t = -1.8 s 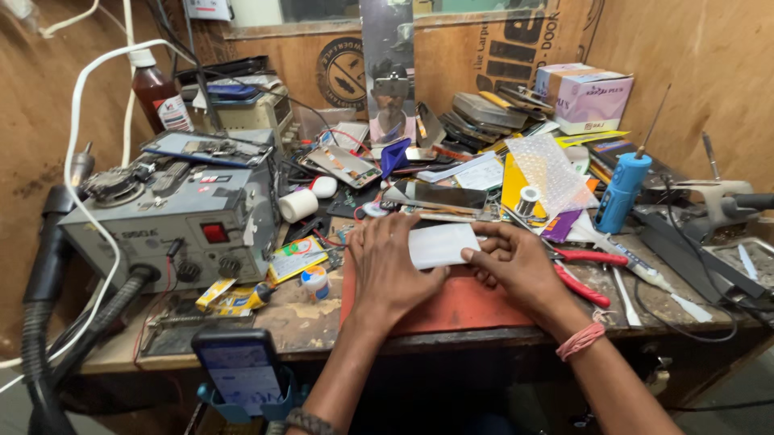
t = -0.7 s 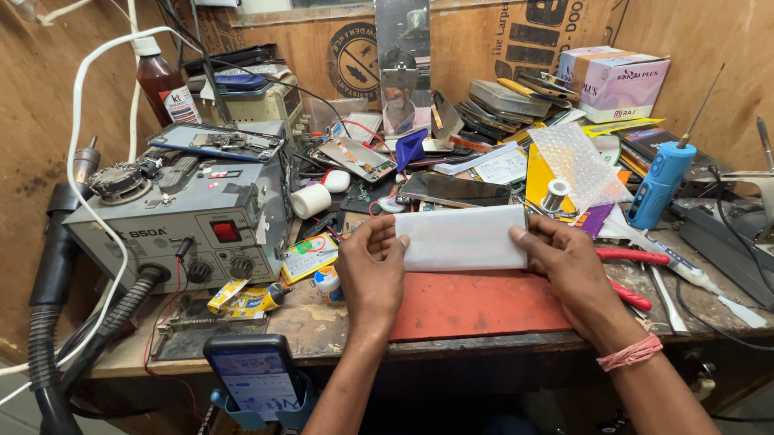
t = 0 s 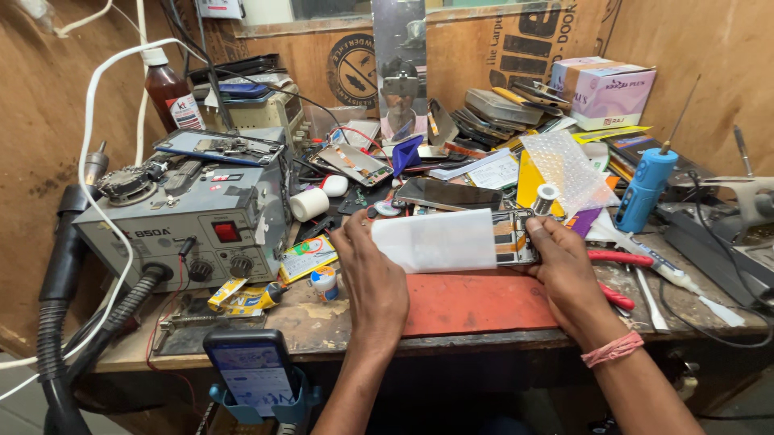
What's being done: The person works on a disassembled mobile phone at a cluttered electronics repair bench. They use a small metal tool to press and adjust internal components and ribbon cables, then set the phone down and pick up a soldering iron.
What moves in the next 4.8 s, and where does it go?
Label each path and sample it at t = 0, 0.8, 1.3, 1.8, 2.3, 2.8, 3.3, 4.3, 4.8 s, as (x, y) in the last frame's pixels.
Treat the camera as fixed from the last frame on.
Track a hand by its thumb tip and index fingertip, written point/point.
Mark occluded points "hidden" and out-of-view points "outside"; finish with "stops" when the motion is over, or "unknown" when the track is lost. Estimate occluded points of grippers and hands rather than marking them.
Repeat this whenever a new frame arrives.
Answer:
white protective sleeve: (433, 242) (385, 230) (395, 227) (410, 227) (414, 226) (423, 229) stops
disassembled phone with orange ribbon cables: (498, 238) (499, 228) (490, 234) (480, 241) (478, 256) (478, 269) (468, 262) (469, 277) (468, 279)
left hand: (370, 247)/(360, 213) (357, 253)/(327, 190) (391, 244)/(348, 207) (410, 250)/(383, 205) (448, 296)/(420, 204) (469, 310)/(428, 222) (460, 299)/(429, 205) (403, 234)/(409, 216) (409, 252)/(423, 237)
right hand: (530, 219)/(510, 227) (562, 216)/(539, 215) (555, 217)/(529, 222) (540, 220)/(519, 226) (527, 234)/(506, 228) (526, 246)/(502, 234) (507, 245)/(501, 229) (516, 244)/(517, 239) (506, 256)/(505, 250)

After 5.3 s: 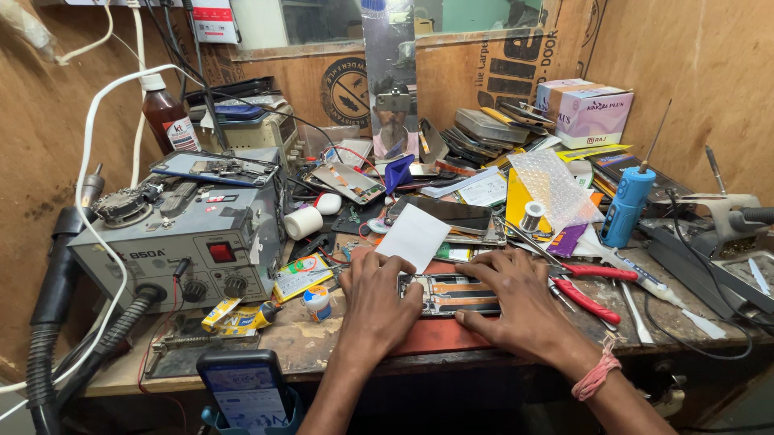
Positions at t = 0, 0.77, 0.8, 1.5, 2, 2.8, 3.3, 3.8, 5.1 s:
disassembled phone with orange ribbon cables: (452, 295) (454, 287) (454, 287) (461, 275) (452, 242) stops
left hand: (415, 287)/(407, 272) (420, 286)/(416, 256) (419, 286)/(416, 257) (425, 251)/(415, 210) (449, 226)/(435, 201) (444, 234)/(452, 204) (441, 234)/(451, 206) stops
right hand: (460, 321)/(462, 266) (458, 318)/(465, 254) (458, 318)/(465, 253) (472, 264)/(473, 247) (465, 247)/(459, 233) (463, 250)/(456, 224) (461, 250)/(452, 228) stops

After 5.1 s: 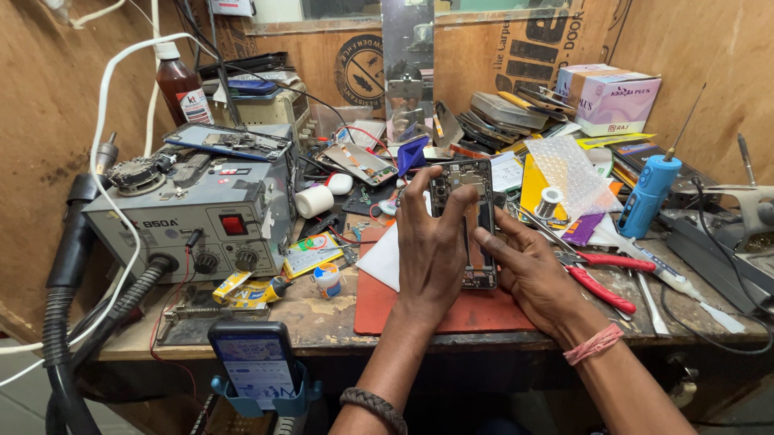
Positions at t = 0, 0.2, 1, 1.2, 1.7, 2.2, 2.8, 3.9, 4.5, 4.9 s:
left hand: (457, 217)/(469, 189) (457, 216)/(467, 186) (458, 215)/(471, 190) (462, 210)/(465, 189) (457, 212)/(465, 189) (458, 211)/(468, 190) (464, 211)/(473, 190) (466, 213)/(464, 196) (461, 203)/(451, 196) (444, 204)/(431, 198)
right hand: (479, 233)/(468, 208) (480, 234)/(469, 209) (483, 233)/(468, 205) (482, 234)/(468, 206) (481, 235)/(467, 208) (483, 235)/(469, 209) (486, 238)/(472, 211) (481, 239)/(470, 210) (491, 226)/(476, 211) (539, 233)/(550, 224)

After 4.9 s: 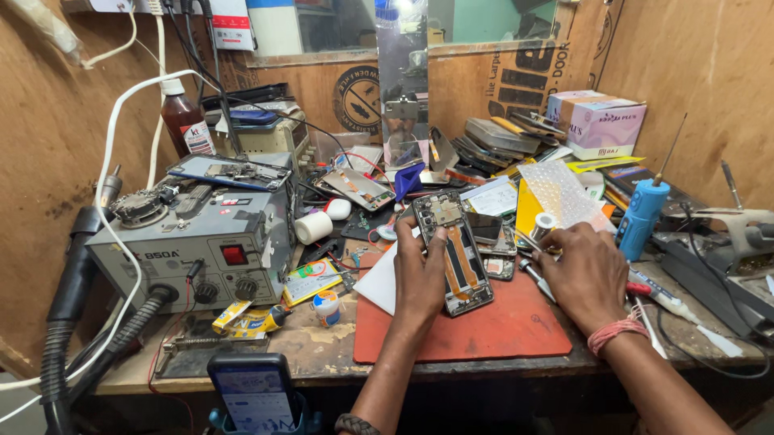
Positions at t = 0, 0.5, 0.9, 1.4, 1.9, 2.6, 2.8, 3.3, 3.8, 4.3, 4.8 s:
curved metal tweezers: (541, 249) (496, 230) (495, 235) (494, 239) (494, 239) (494, 240) (493, 240) (506, 236) (497, 240) (492, 241) (489, 243)
left hand: (440, 231)/(428, 226) (437, 228)/(424, 209) (434, 226)/(424, 212) (433, 226)/(423, 211) (434, 229)/(426, 212) (435, 228)/(425, 209) (436, 227)/(426, 208) (434, 229)/(424, 208) (418, 233)/(423, 207) (422, 234)/(429, 209) (422, 234)/(430, 208)
right hand: (535, 257)/(545, 248) (494, 234)/(491, 213) (494, 240)/(488, 220) (490, 243)/(485, 222) (491, 242)/(483, 222) (492, 247)/(483, 228) (492, 245)/(485, 229) (503, 236)/(493, 222) (492, 245)/(485, 223) (484, 245)/(477, 220) (483, 248)/(477, 224)

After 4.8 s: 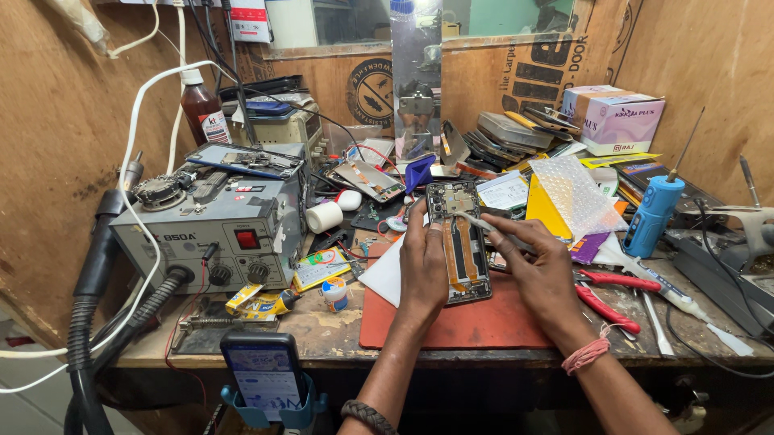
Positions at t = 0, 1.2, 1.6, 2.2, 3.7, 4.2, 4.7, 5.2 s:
curved metal tweezers: (498, 233) (494, 238) (494, 239) (551, 227) (505, 233) (540, 224) (557, 247) (571, 263)
left hand: (433, 223)/(441, 197) (435, 222)/(443, 198) (436, 222)/(443, 196) (447, 224)/(437, 197) (467, 241)/(437, 200) (452, 229)/(435, 205) (426, 220)/(429, 212) (435, 223)/(437, 210)
right hand: (493, 239)/(487, 215) (489, 241)/(481, 222) (491, 241)/(482, 224) (550, 227)/(548, 210) (506, 237)/(495, 217) (538, 229)/(536, 210) (564, 248)/(564, 234) (471, 254)/(462, 252)

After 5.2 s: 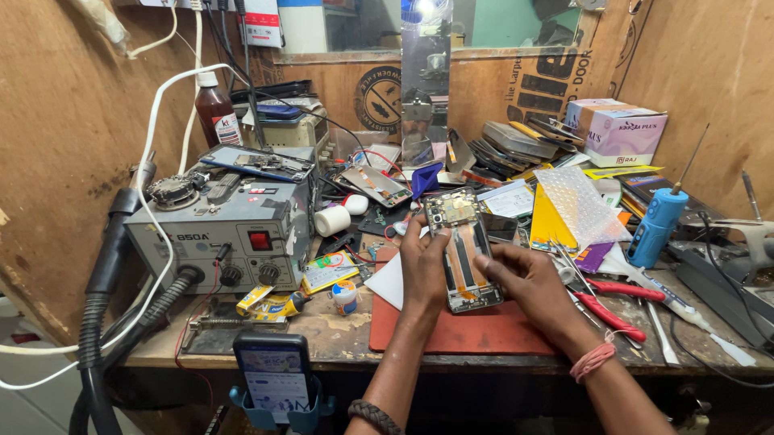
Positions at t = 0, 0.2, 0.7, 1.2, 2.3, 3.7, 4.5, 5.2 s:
disassembled phone with orange ribbon cables: (463, 250) (465, 247) (466, 246) (484, 235) (477, 240) (474, 242) stops
left hand: (444, 229)/(445, 216) (455, 229)/(451, 212) (454, 226)/(459, 219) (467, 227)/(468, 213) (466, 223)/(469, 218) (467, 227)/(468, 219) (482, 228)/(481, 226) (486, 231)/(482, 223)
right hand: (478, 260)/(469, 258) (484, 263)/(472, 255) (485, 263)/(474, 256) (498, 255)/(492, 254) (491, 262)/(486, 258) (489, 268)/(482, 263) stops

